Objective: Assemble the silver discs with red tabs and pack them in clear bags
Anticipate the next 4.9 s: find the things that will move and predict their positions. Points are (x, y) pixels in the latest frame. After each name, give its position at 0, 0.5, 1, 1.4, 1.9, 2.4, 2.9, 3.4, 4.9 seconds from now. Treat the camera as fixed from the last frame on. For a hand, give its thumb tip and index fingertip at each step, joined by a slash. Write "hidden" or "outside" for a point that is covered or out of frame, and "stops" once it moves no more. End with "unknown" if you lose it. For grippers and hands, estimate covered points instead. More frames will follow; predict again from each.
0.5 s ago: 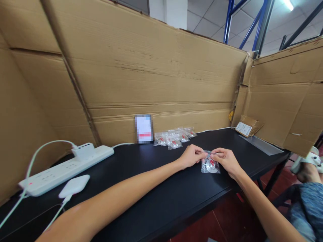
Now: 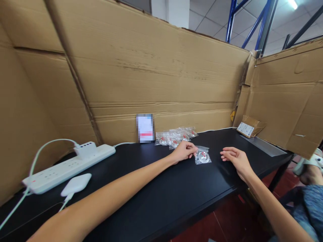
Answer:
clear bag with red-tabbed silver disc: (202, 156) (202, 151) (208, 134) (208, 135) (212, 130) hidden hidden hidden hidden
pile of bagged silver discs: (176, 137) (176, 137) (175, 135) (180, 135) (197, 132) (204, 131) (208, 131) (211, 132) (211, 132)
silver disc with red tab: hidden hidden hidden hidden hidden hidden hidden (190, 145) (197, 147)
left hand: (200, 148)/(197, 154) (196, 145)/(196, 140) (191, 144)/(185, 132) (196, 142)/(188, 133) (210, 135)/(205, 128) (202, 138)/(196, 132) (198, 133)/(191, 133) (193, 144)/(193, 143) (194, 147)/(195, 144)
right hand: (220, 151)/(221, 149) (201, 166)/(199, 155) (202, 143)/(206, 133) (203, 146)/(206, 138) (209, 141)/(211, 134) (205, 138)/(205, 130) (205, 140)/(205, 131) (199, 148)/(199, 146) (205, 146)/(203, 143)

